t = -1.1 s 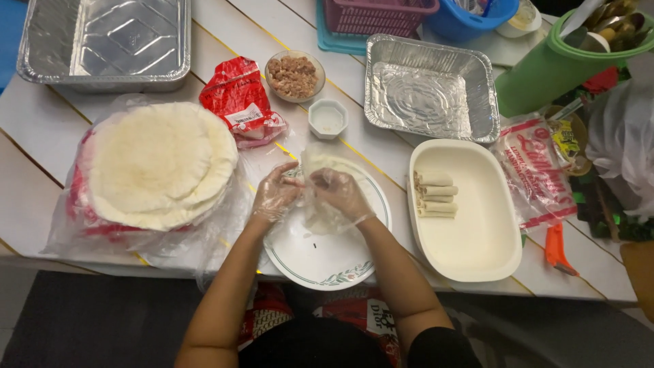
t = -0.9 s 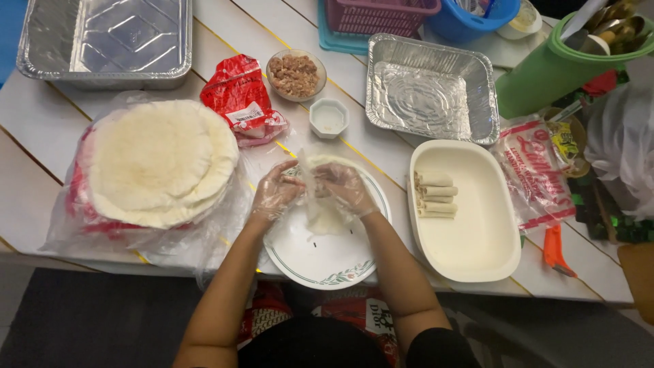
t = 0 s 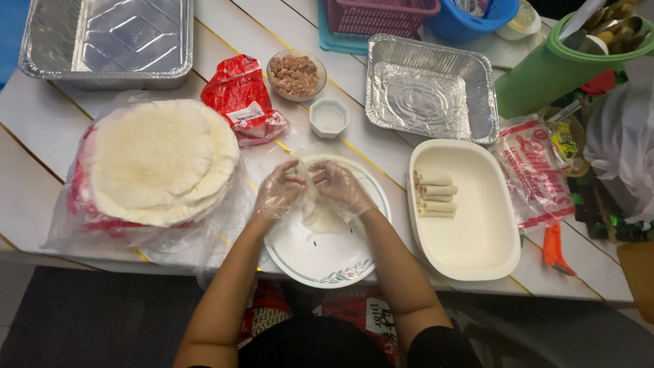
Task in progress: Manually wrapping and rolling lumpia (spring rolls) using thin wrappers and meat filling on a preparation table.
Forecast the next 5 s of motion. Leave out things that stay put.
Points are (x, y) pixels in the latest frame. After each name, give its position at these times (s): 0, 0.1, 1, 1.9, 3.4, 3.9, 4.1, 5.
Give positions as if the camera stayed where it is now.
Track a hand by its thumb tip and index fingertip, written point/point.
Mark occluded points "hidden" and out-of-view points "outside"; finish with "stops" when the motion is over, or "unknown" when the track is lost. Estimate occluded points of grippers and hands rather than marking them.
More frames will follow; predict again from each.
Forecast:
thin translucent lumpia wrapper: (321, 200) (321, 201) (323, 200) (325, 201) (308, 202) (338, 217) (337, 221) (324, 197)
left hand: (302, 193)/(296, 162) (302, 193)/(296, 163) (306, 192)/(301, 173) (300, 191)/(308, 179) (269, 165)/(270, 151) (309, 184)/(316, 166) (314, 182)/(324, 174) (304, 161)/(300, 158)
right hand: (315, 193)/(308, 168) (319, 191)/(311, 167) (319, 190)/(318, 166) (313, 187)/(315, 172) (334, 181)/(333, 167) (359, 189)/(361, 194) (360, 201)/(366, 203) (347, 163)/(344, 160)

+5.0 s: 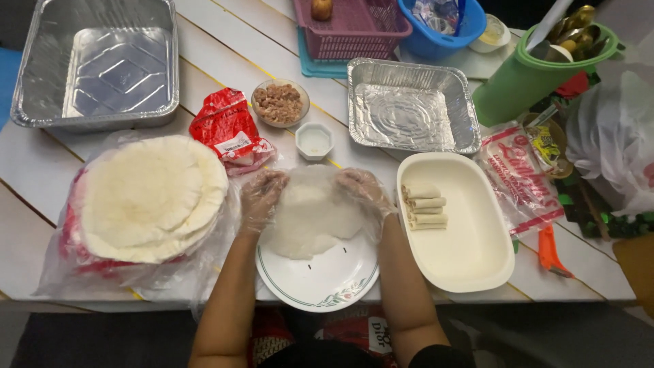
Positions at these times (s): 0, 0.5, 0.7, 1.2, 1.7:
thin translucent lumpia wrapper: (311, 213) (308, 218) (304, 230) (317, 230) (291, 269)
left hand: (289, 179)/(285, 177) (283, 180)/(281, 176) (287, 207)/(284, 198) (288, 229)/(285, 231) (294, 309)/(301, 298)
right hand: (330, 178)/(328, 176) (328, 189)/(329, 180) (326, 192)/(329, 185) (348, 212)/(352, 210) (345, 299)/(333, 278)

